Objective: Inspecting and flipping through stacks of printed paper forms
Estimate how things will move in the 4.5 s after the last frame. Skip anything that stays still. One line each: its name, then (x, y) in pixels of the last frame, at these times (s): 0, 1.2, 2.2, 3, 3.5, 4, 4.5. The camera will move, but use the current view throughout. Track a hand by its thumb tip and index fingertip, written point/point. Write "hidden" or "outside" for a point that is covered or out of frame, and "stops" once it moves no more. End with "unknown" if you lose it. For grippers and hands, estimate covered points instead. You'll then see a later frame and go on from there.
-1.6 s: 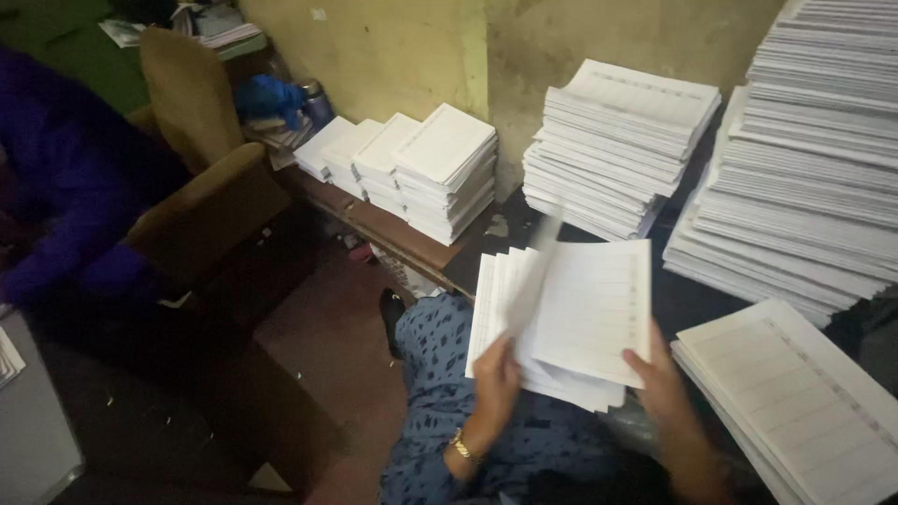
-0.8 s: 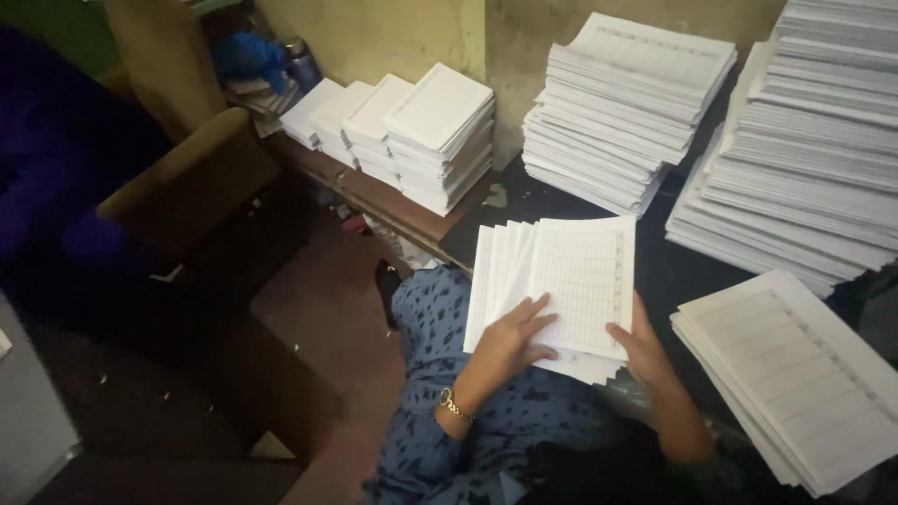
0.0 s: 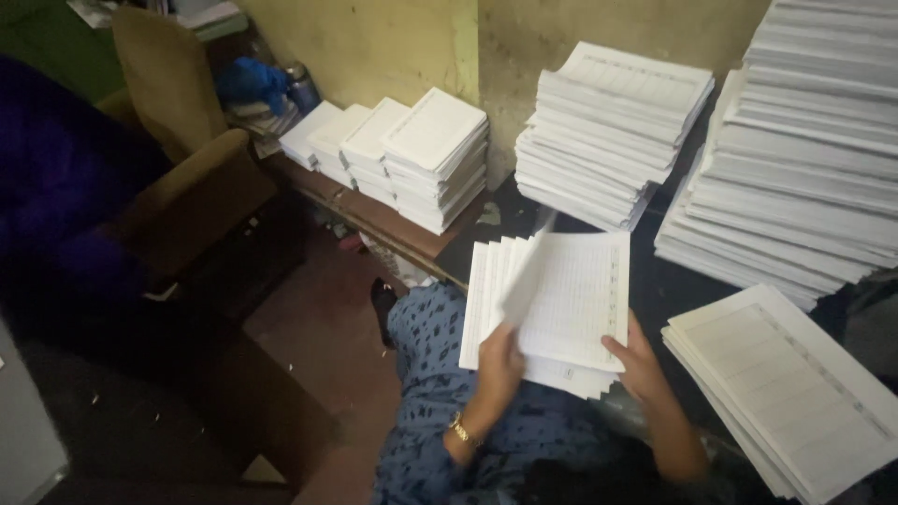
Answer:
left hand: (512, 343)/(524, 325) (551, 356)/(554, 329) (524, 367)/(542, 325) (545, 361)/(546, 335) (517, 343)/(528, 313) (520, 365)/(537, 331) (554, 362)/(553, 327)
right hand: (603, 340)/(619, 304) (625, 322)/(617, 299) (668, 331)/(672, 293) (604, 337)/(608, 304) (601, 339)/(610, 305) (643, 335)/(651, 300) (605, 337)/(613, 303)

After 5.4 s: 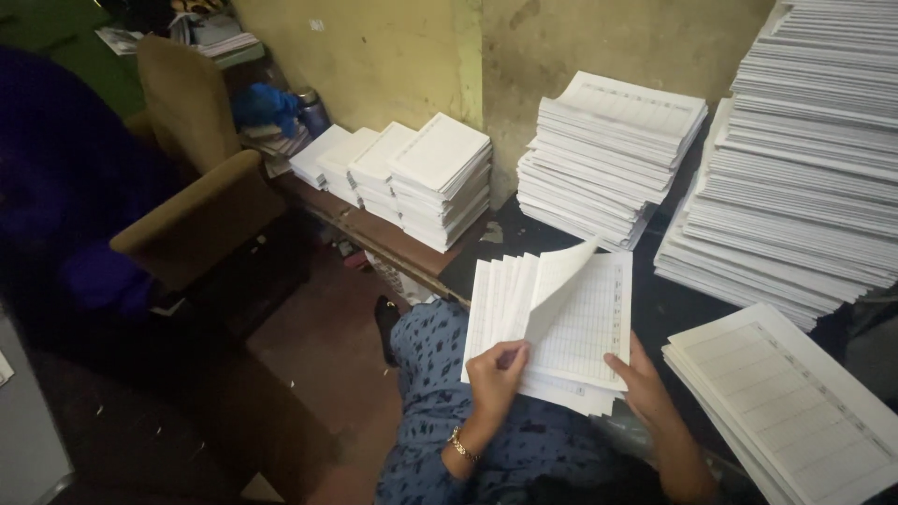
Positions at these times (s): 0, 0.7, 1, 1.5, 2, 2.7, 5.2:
bundle of printed paper forms: (553, 323) (574, 321) (552, 322) (552, 327) (554, 326) (558, 321) (495, 322)
left hand: (527, 348)/(525, 343) (549, 397)/(554, 350) (556, 373)/(542, 324) (559, 378)/(560, 360) (557, 386)/(556, 351) (526, 359)/(539, 329) (473, 357)/(493, 339)
right hand: (608, 357)/(614, 325) (672, 357)/(677, 325) (606, 359)/(612, 332) (630, 346)/(616, 325) (622, 347)/(618, 326) (620, 358)/(625, 335) unknown

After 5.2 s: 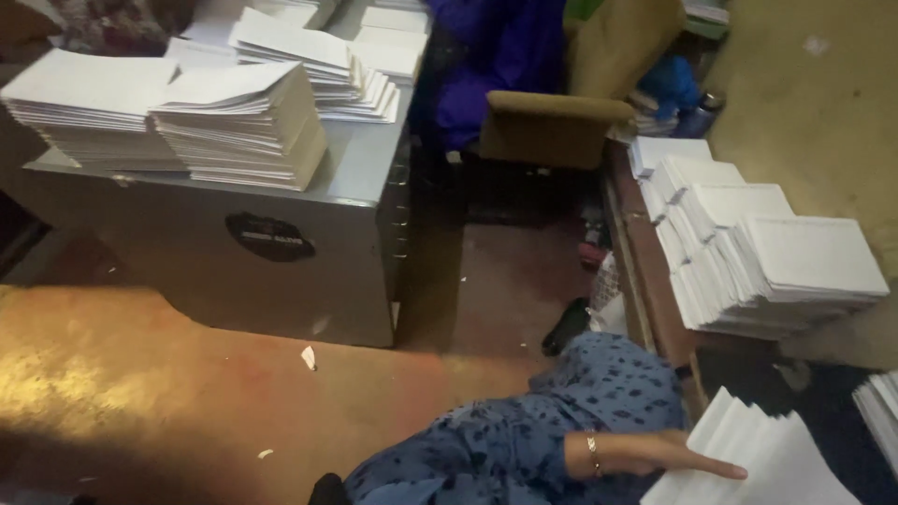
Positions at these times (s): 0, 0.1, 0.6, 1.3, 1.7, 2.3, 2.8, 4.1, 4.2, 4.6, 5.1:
bundle of printed paper forms: (751, 460) (750, 472) outside outside outside outside outside outside outside outside outside
left hand: (708, 461)/(712, 462) (661, 447)/(730, 466) (727, 487)/(709, 462) (754, 492)/(739, 485) outside/(747, 504) outside/(707, 495) outside outside outside outside outside

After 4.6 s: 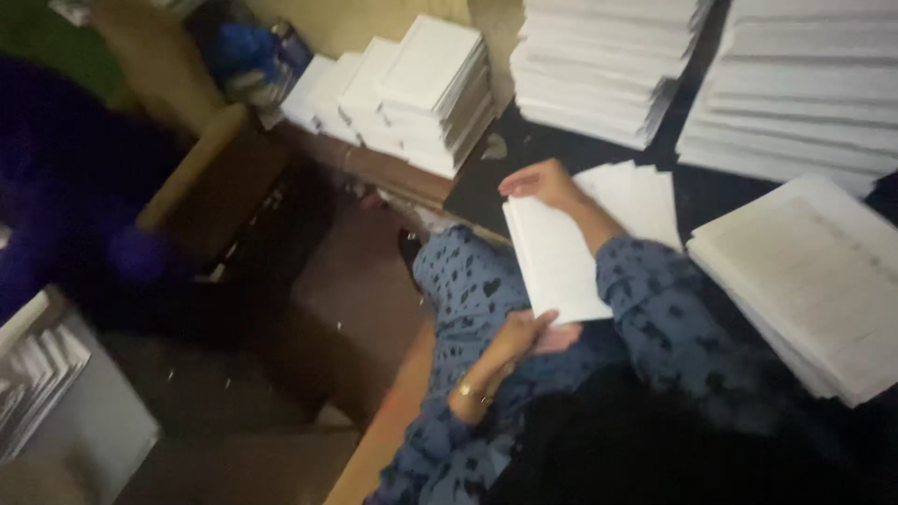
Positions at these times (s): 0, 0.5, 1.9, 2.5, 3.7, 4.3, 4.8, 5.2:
bundle of printed paper forms: (578, 245) (586, 249) (580, 185) (594, 186) (589, 185) (575, 185) (578, 191) (585, 190)
left hand: (561, 310)/(565, 321) (565, 252)/(559, 265) (544, 212)/(515, 185) (574, 189)/(545, 174) (562, 193)/(530, 173) (563, 208)/(526, 153) (558, 201)/(528, 155) (562, 209)/(529, 159)
right hand: (512, 196)/(502, 182) (608, 243)/(654, 208) (614, 207)/(666, 156) (615, 189)/(644, 178) (651, 189)/(722, 138) (536, 210)/(562, 126) (522, 203)/(548, 126) (629, 178)/(658, 117)

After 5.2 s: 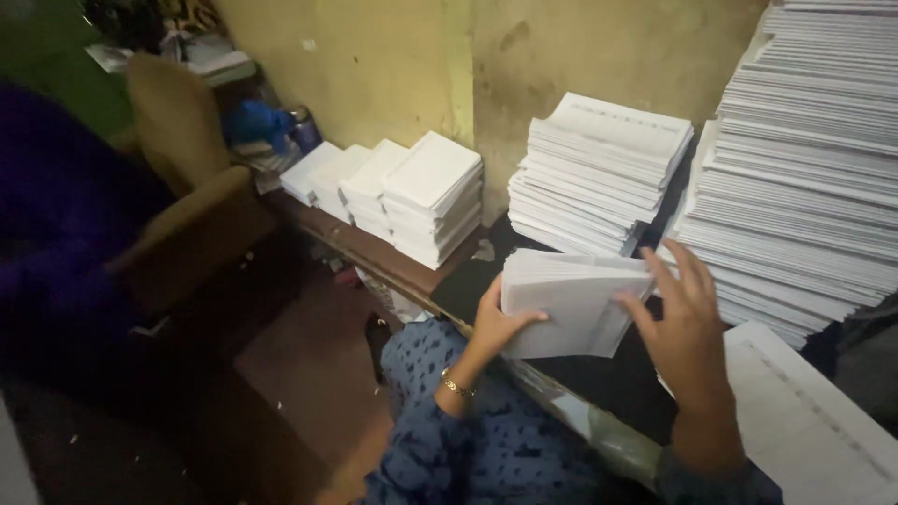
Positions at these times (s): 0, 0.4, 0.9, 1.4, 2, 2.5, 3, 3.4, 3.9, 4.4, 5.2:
left hand: (547, 318)/(520, 267) (551, 311)/(523, 278) (546, 314)/(521, 293) (549, 310)/(530, 299) (544, 281)/(524, 273) (539, 281)/(512, 253) (546, 306)/(509, 234) (548, 279)/(520, 246) (473, 283)/(496, 225) (501, 292)/(503, 231) (535, 308)/(503, 233)
right hand: (617, 299)/(643, 252) (607, 298)/(618, 284) (603, 309)/(576, 286) (627, 293)/(635, 289) (639, 304)/(632, 277) (604, 295)/(610, 298) (582, 308)/(605, 283) (584, 295)/(602, 290) (589, 303)/(605, 292) (588, 305)/(605, 296) (584, 306)/(601, 298)

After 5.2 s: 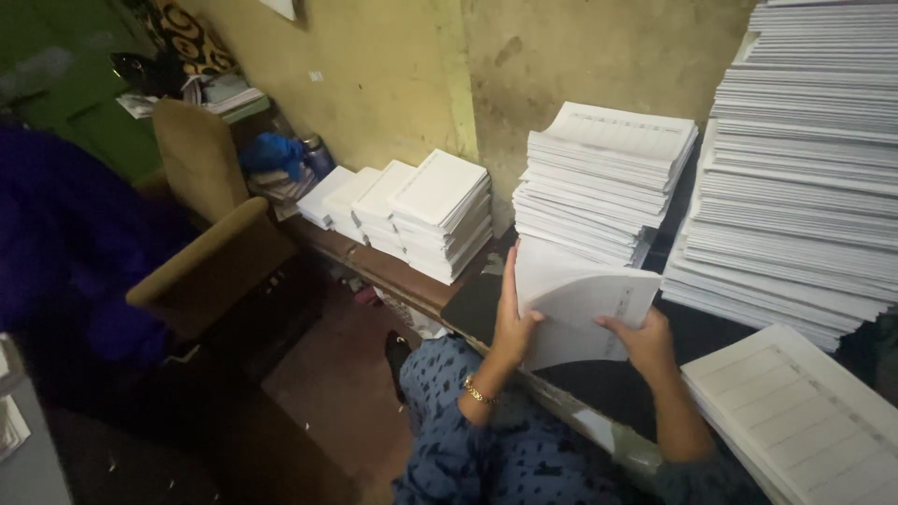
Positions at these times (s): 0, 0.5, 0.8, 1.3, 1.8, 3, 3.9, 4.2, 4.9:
bundle of printed paper forms: (584, 306) (583, 306) (586, 306) (584, 319) (547, 338) (500, 479) (507, 497) (509, 502) (505, 504)
left hand: (541, 323)/(510, 246) (540, 332)/(521, 282) (534, 324)/(524, 300) (530, 325)/(520, 315) (494, 331)/(491, 320) (484, 459)/(474, 455) (492, 476)/(492, 466) (494, 473)/(482, 468) (488, 473)/(481, 472)
right hand: (598, 319)/(617, 311) (601, 313)/(618, 310) (601, 314)/(619, 310) (599, 315)/(617, 305) (570, 337)/(584, 313) (516, 450)/(495, 432) (554, 460)/(535, 441) (554, 456)/(538, 444) (562, 460)/(554, 446)

